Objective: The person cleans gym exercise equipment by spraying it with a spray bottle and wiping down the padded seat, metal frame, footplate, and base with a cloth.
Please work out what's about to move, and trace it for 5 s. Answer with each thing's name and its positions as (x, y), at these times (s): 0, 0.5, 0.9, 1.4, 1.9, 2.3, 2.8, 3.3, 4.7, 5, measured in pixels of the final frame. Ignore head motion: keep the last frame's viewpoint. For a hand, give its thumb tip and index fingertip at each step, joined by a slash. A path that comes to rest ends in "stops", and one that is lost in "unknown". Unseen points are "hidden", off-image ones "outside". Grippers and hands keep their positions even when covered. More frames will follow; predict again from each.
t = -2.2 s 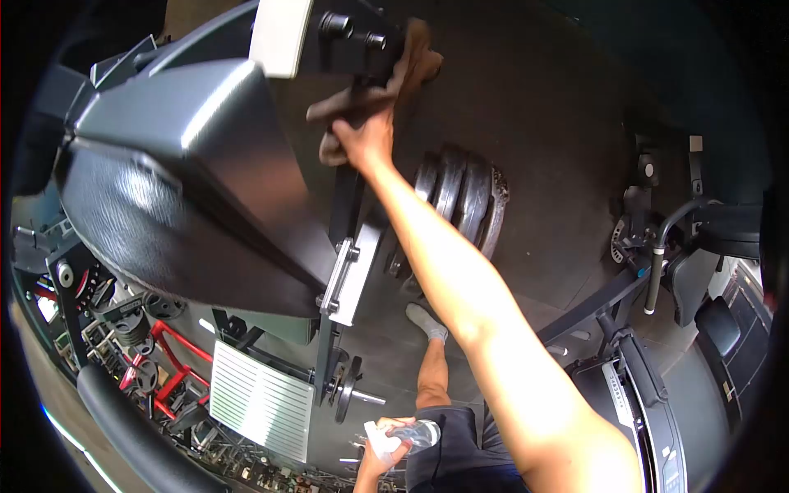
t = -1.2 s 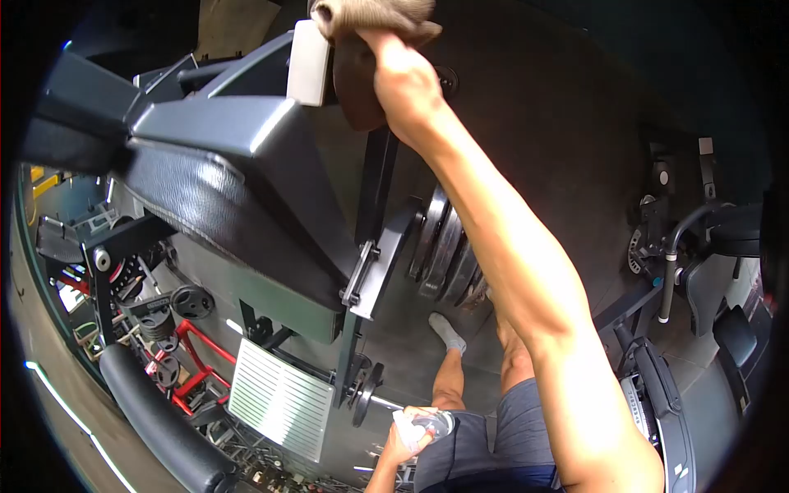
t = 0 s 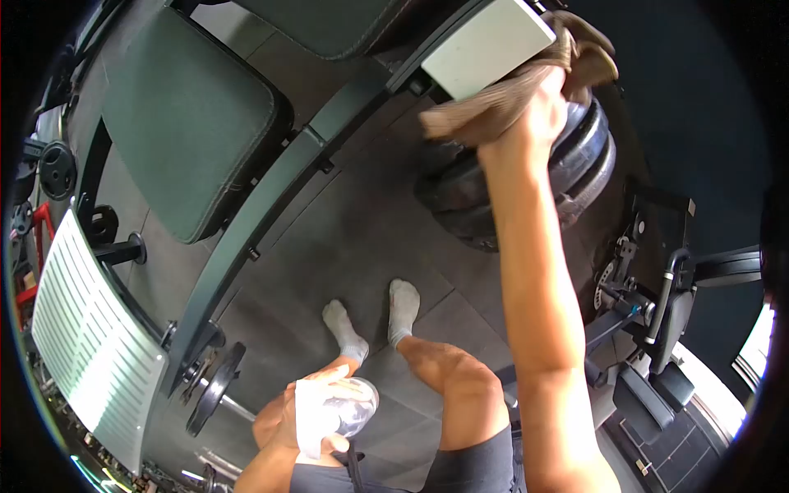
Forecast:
brown cleaning cloth: (533, 84) (518, 77) (506, 0) (506, 60) (501, 127) (336, 362) (364, 94) (299, 172) (349, 99) (358, 91)
clear spray bottle with white trigger: (333, 409) (299, 357) (217, 409) (194, 431) (245, 447) (277, 448) (310, 424) (304, 423) (299, 393) (302, 388)
left hand: (354, 452)/(339, 375) (320, 381)/(316, 347) (218, 427)/(194, 371) (198, 447)/(160, 376) (253, 459)/(219, 434) (252, 469)/(260, 424) (328, 433)/(296, 412) (324, 442)/(303, 417) (314, 409)/(308, 387) (310, 412)/(314, 380)
right hand: (553, 53)/(518, 38) (566, 47)/(554, 25) outside (406, 4)/outside (565, 138)/(550, 69) (310, 363)/(294, 366) (353, 83)/(373, 45) (301, 173)/(276, 152) (327, 105)/(357, 72) (354, 80)/(393, 59)

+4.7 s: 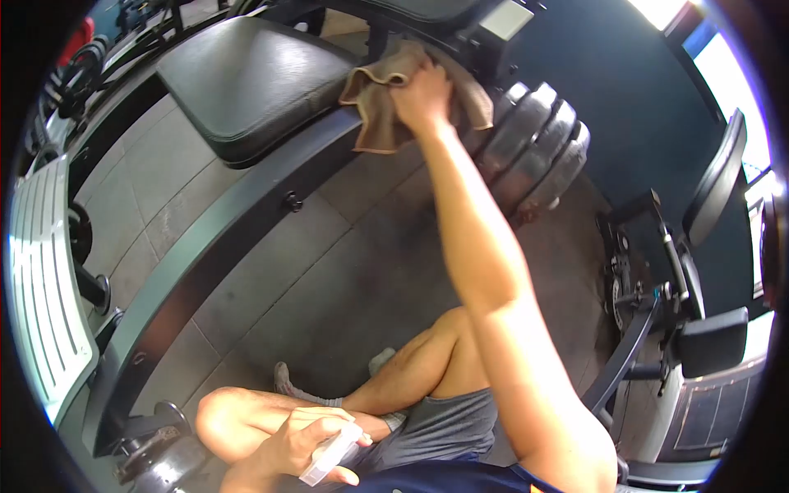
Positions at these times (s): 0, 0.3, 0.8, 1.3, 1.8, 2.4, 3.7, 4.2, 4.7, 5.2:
brown cleaning cloth: (404, 91) (405, 94) (407, 93) (406, 85) (404, 92) (356, 145) (279, 202) (303, 209) (445, 107) (478, 94)
clear spray bottle with white trigger: (335, 451) (342, 441) (342, 447) (333, 451) (324, 442) (338, 416) (358, 441) (363, 429) (354, 415) (349, 415)
left hand: (364, 484)/(356, 433) (360, 485)/(361, 426) (369, 478)/(366, 429) (360, 473)/(353, 430) (357, 465)/(346, 422) (348, 418)/(342, 388) (379, 452)/(372, 429) (381, 435)/(382, 409) (376, 423)/(374, 395) (373, 422)/(371, 397)
right hand: (389, 91)/(411, 73) (407, 81)/(432, 73) (408, 84)/(427, 61) (405, 76)/(439, 62) (409, 82)/(434, 73) (334, 156)/(340, 102) (248, 214)/(249, 155) (296, 193)/(306, 171) (415, 82)/(422, 76) (486, 78)/(482, 60)

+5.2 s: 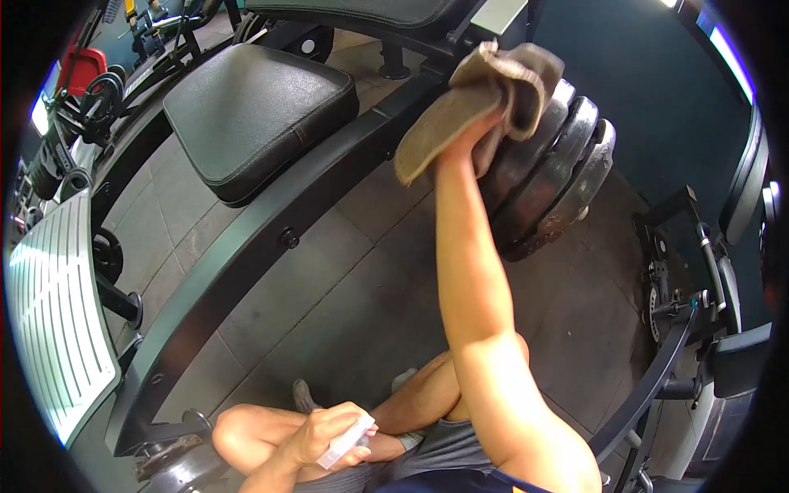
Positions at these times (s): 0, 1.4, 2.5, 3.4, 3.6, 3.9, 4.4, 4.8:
brown cleaning cloth: (481, 101) (500, 73) (150, 237) (137, 372) (186, 386) (115, 442) (118, 442) (118, 435)
clear spray bottle with white trigger: (348, 441) (331, 453) (320, 465) outside outside outside outside outside
left hand: (371, 450)/(371, 427) (354, 457)/(355, 440) (338, 454)/(341, 444) outside outside outside outside outside
right hand: (486, 82)/(481, 61) (503, 63)/(483, 47) (117, 136)/(106, 156) (163, 388)/(128, 379) (215, 396)/(182, 404) (130, 455)/(104, 450) (125, 438)/(103, 437) (141, 451)/(125, 451)

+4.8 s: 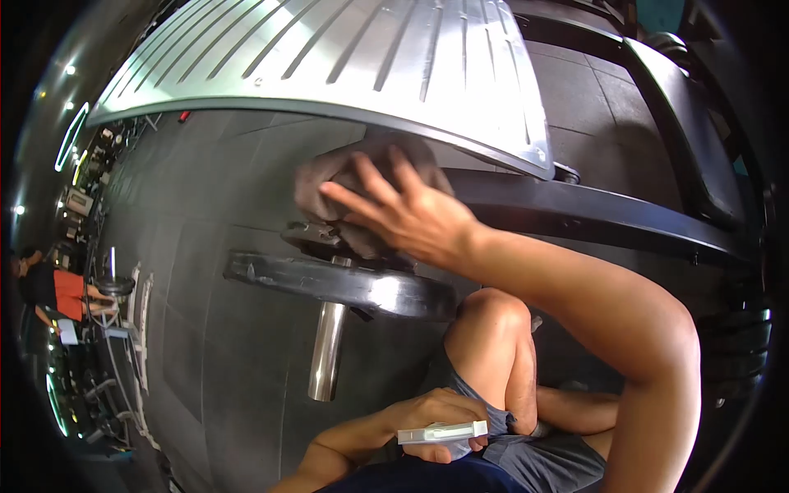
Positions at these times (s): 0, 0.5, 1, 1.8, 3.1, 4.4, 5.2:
brown cleaning cloth: (364, 187) (387, 203) (559, 219) (695, 244) (691, 254) (740, 265) (693, 348)
clear spray bottle with white trigger: (446, 438) (467, 448) (483, 450) (556, 434) (560, 429) (595, 389) (587, 335)
left hand: (448, 466)/(475, 444) (474, 481)/(490, 454) (492, 479)/(511, 457) (576, 464)/(577, 438) (568, 460)/(586, 436) (615, 400)/(607, 379) (597, 351)/(599, 319)
right hand: (377, 229)/(343, 206) (394, 231)/(354, 213) (572, 245)/(568, 205) (669, 247)/(698, 233) (664, 247)/(705, 242) (753, 261)/(751, 254) (709, 350)/(697, 337)

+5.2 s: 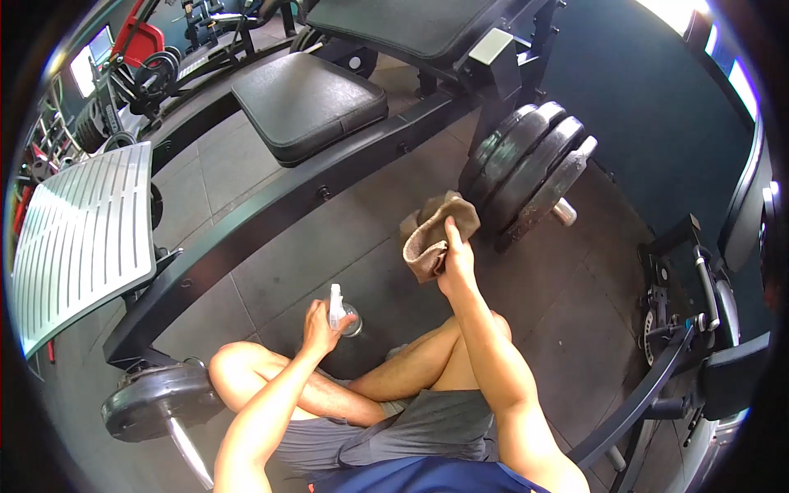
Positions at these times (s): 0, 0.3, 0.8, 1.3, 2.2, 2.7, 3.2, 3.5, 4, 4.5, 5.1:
brown cleaning cloth: (438, 233) (447, 243) (440, 244) (420, 239) (438, 248) (451, 246) (448, 252) (446, 253) (442, 251) (445, 251) (450, 252)
crumpled white tissue: hidden hidden hidden hidden (270, 479) hidden hidden hidden hidden (481, 436) (256, 420)
left hand: (355, 320)/(335, 299) (334, 355)/(311, 324) (312, 484)/(313, 477) (313, 473)/(307, 461) (273, 483)/(263, 475) outside/(175, 485) (316, 484)/(332, 438) (349, 450)/(372, 409) (372, 425)/(394, 392) (428, 468)/(452, 447) outside
right hand: (450, 216)/(440, 220) (462, 224)/(451, 226) (451, 225)/(438, 225) (440, 218)/(422, 217) (450, 226)/(446, 233) (458, 230)/(452, 235) (457, 235)/(448, 239) (459, 235)/(449, 237) (457, 236)/(448, 238) (459, 235)/(447, 240) (463, 234)/(458, 237)

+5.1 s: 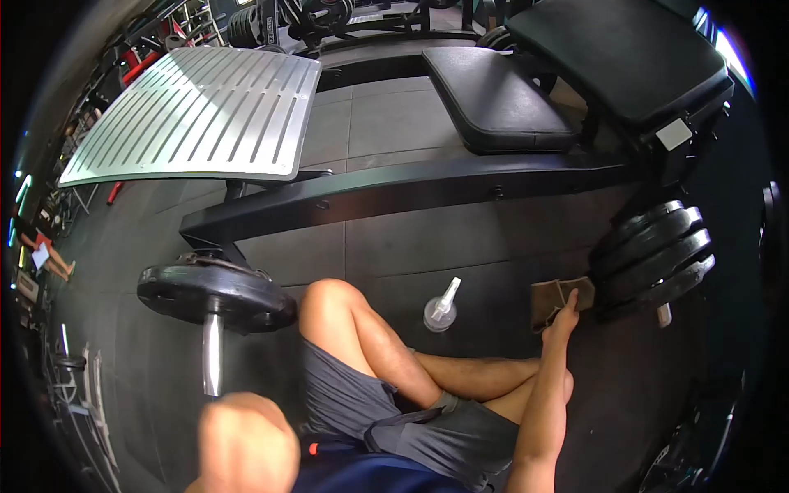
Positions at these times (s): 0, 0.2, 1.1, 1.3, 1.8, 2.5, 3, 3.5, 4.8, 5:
crumpled white tissue: (383, 381) (329, 339) hidden hidden hidden hidden (293, 432) hidden hidden hidden
left hand: outside (256, 380)/(251, 398) (272, 455)/outside (463, 476)/outside outside (230, 474)/(267, 486) (291, 436)/(293, 430) (312, 430)/(316, 427) (312, 434)/(305, 418) (294, 427)/(292, 419)
right hand: (581, 290)/(572, 290) (576, 288)/(566, 286) (577, 289)/(568, 290) (575, 289)/(563, 292) (576, 289)/(568, 290) (577, 288)/(571, 289) (570, 281)/(566, 286) stops

